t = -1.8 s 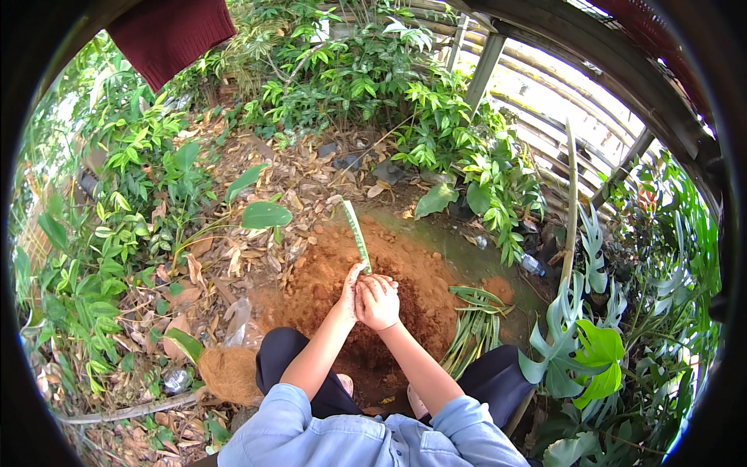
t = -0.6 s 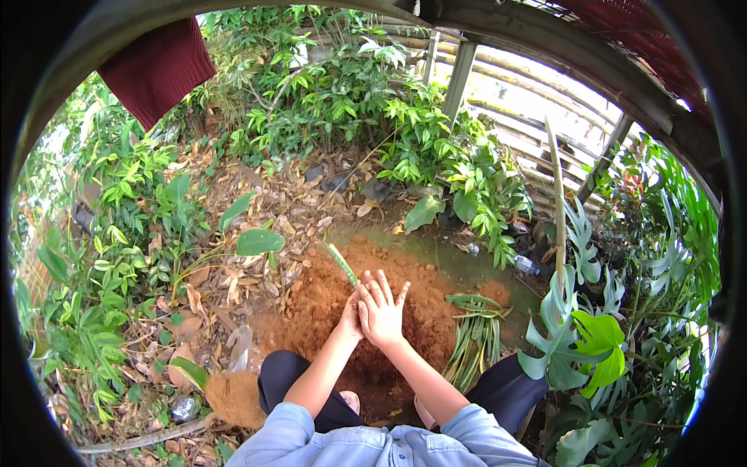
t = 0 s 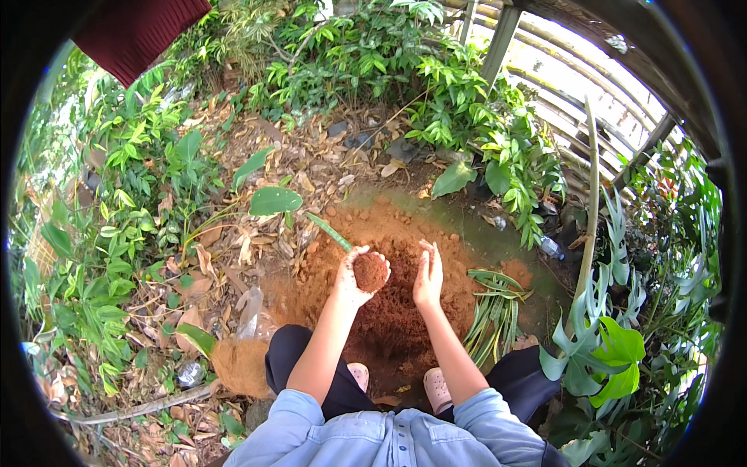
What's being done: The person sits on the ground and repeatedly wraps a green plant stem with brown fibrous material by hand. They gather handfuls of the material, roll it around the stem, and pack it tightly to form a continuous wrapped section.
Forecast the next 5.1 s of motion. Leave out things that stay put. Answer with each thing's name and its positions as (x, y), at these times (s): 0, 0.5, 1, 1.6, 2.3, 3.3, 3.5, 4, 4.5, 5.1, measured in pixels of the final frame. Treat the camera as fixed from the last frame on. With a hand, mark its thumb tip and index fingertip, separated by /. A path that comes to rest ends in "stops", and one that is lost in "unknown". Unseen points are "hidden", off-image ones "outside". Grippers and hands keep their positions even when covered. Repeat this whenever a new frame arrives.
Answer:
striped green plant cutting with soil ball: (369, 270) (351, 291) (337, 295) (337, 309) (354, 319) (354, 313) (358, 309) (364, 281) (371, 267) (376, 265)
handful of reddish-brown soil: hidden hidden hidden hidden (414, 283) (422, 272) (423, 270) (429, 263) (434, 265) (424, 259)
left hand: (363, 247)/(370, 254) (343, 265)/(356, 276) (329, 270)/(342, 281) (327, 283)/(341, 292) (348, 289)/(359, 303) (345, 281)/(359, 295) (350, 278)/(364, 291) (354, 250)/(368, 261) (360, 237)/(374, 247) (368, 239)/(378, 247)
right hand: (424, 254)/(421, 244) (405, 307)/(404, 305) (396, 316)/(390, 305) (393, 321)/(393, 305) (406, 284)/(409, 279) (424, 250)/(422, 260) (440, 252)/(425, 259) (432, 248)/(427, 254) (439, 247)/(430, 254) (427, 243)/(422, 247)

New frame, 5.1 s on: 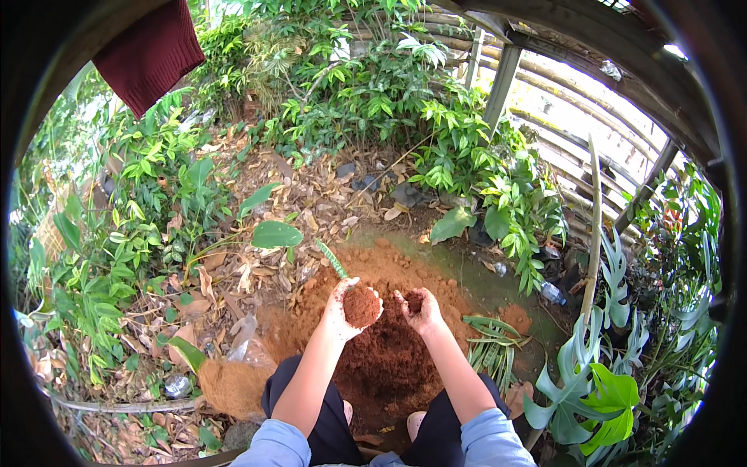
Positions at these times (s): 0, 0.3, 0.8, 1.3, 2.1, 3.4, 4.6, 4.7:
right hand: (418, 287)/(413, 291) (418, 288)/(412, 289) (419, 288)/(414, 296) (408, 297)/(405, 293) (418, 286)/(413, 298) (411, 292)/(403, 294) (405, 300)/(402, 293) (406, 303)/(403, 295)

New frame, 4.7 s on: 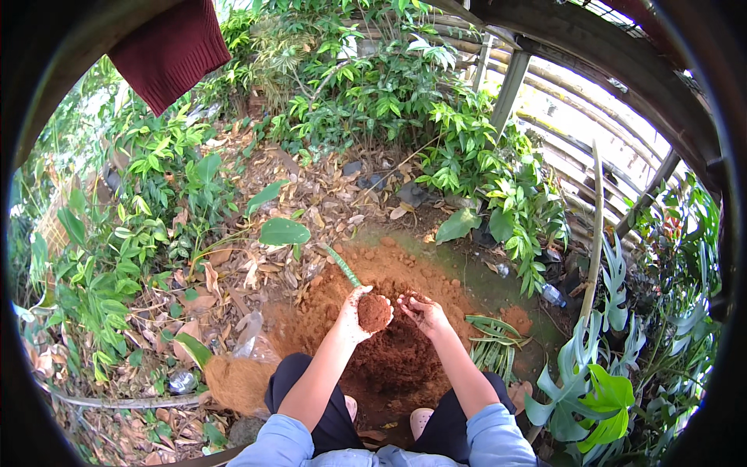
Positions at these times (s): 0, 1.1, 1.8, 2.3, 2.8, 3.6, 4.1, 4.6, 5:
striped green plant cutting with soil ball: (372, 311) (380, 314) (388, 357) (395, 342) (394, 314) (397, 324) stops
handful of reddish-brown soil: (414, 307) (412, 309) (425, 329) (430, 328) (438, 314) (422, 298) (413, 300) (409, 301) hidden
left hand: (368, 286)/(379, 295) (377, 288)/(386, 300) (393, 341)/(398, 354) (398, 325)/(407, 335) (392, 292)/(404, 303) (390, 300)/(394, 303) (386, 299)/(394, 302) (384, 290)/(406, 306) (380, 294)/(401, 300)
right hand: (412, 302)/(410, 294) (413, 299)/(410, 295) (425, 319)/(426, 315) (441, 315)/(433, 312) (451, 304)/(443, 299) (442, 286)/(422, 282) (430, 288)/(410, 286) (427, 286)/(407, 287) (407, 301)/(390, 310)

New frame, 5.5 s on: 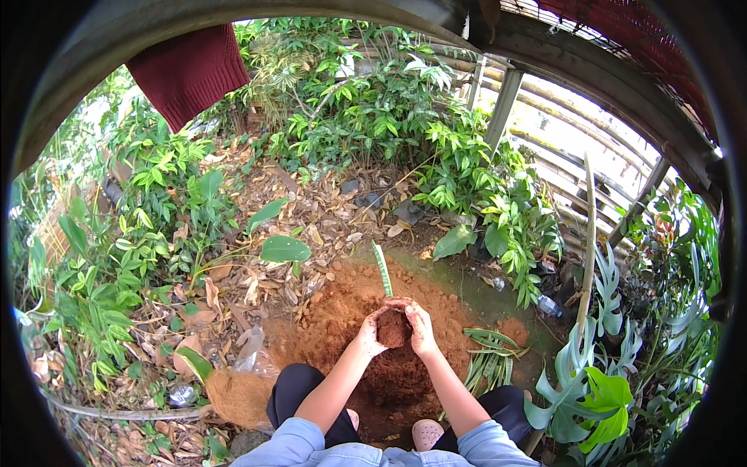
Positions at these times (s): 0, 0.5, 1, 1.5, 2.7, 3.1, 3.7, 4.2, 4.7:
left hand: (386, 308)/(400, 307) (378, 304)/(411, 319) (376, 308)/(411, 326) (379, 310)/(396, 310) (373, 305)/(394, 322) (372, 307)/(397, 332) (356, 307)/(385, 304) (372, 307)/(390, 322) (377, 309)/(392, 321)
right hand: (409, 308)/(391, 304) (381, 334)/(380, 322) (380, 339)/(381, 328) (381, 338)/(384, 317) (378, 334)/(379, 327) (375, 337)/(378, 330) (365, 336)/(375, 319) (373, 336)/(377, 325) (390, 332)/(389, 326)

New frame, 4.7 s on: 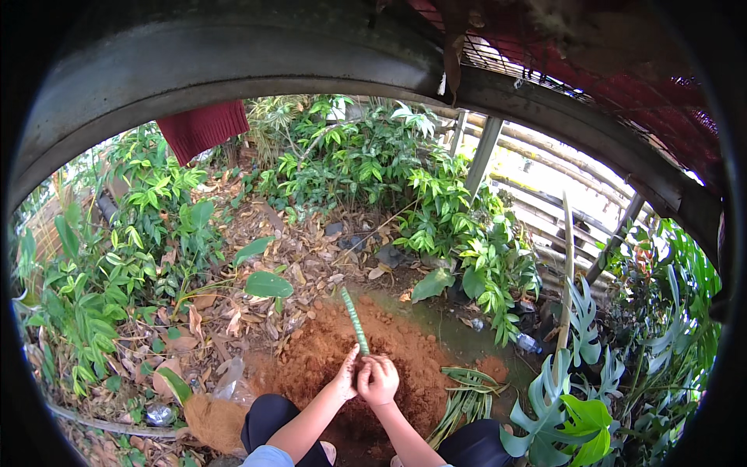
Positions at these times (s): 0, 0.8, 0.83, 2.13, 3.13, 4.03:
striped green plant cutting with soil ball: (366, 365) (366, 362) (366, 363) (354, 362) (321, 376) (322, 373)
left hand: (355, 346)/(369, 358) (357, 353)/(365, 357) (356, 353)/(365, 356) (351, 349)/(361, 349) (311, 359)/(324, 362) (311, 353)/(321, 358)
right hand: (366, 367)/(366, 361) (360, 367)/(362, 360) (358, 365)/(359, 358) (354, 368)/(361, 344) (372, 405)/(365, 401) (388, 376)/(393, 370)

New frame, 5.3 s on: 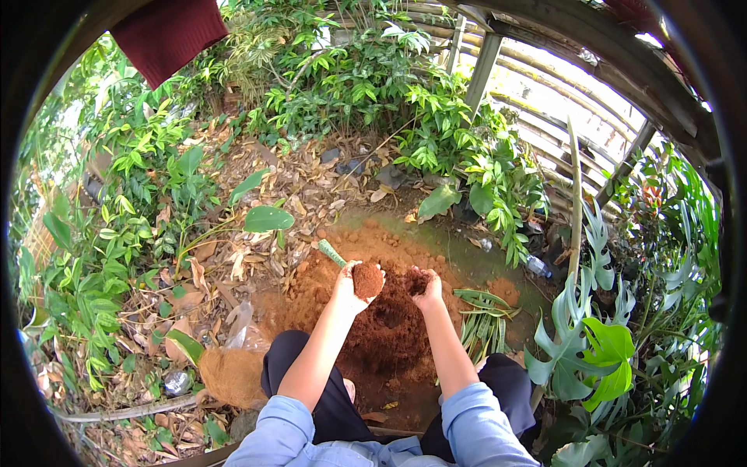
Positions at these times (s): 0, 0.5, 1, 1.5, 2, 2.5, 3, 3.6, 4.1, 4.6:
handful of reddish-brown soil: (417, 281) (410, 292) (413, 286) (412, 287) (405, 291) (403, 294) (405, 298) (400, 293) (395, 287) (394, 287)
right hand: (423, 271)/(418, 269) (421, 275)/(413, 281) (409, 290)/(416, 278) (416, 282)/(414, 274) (413, 282)/(406, 278) (413, 286)/(405, 285) (413, 284)/(405, 283) (409, 283)/(403, 284) (397, 283)/(397, 276) (400, 281)/(396, 274)

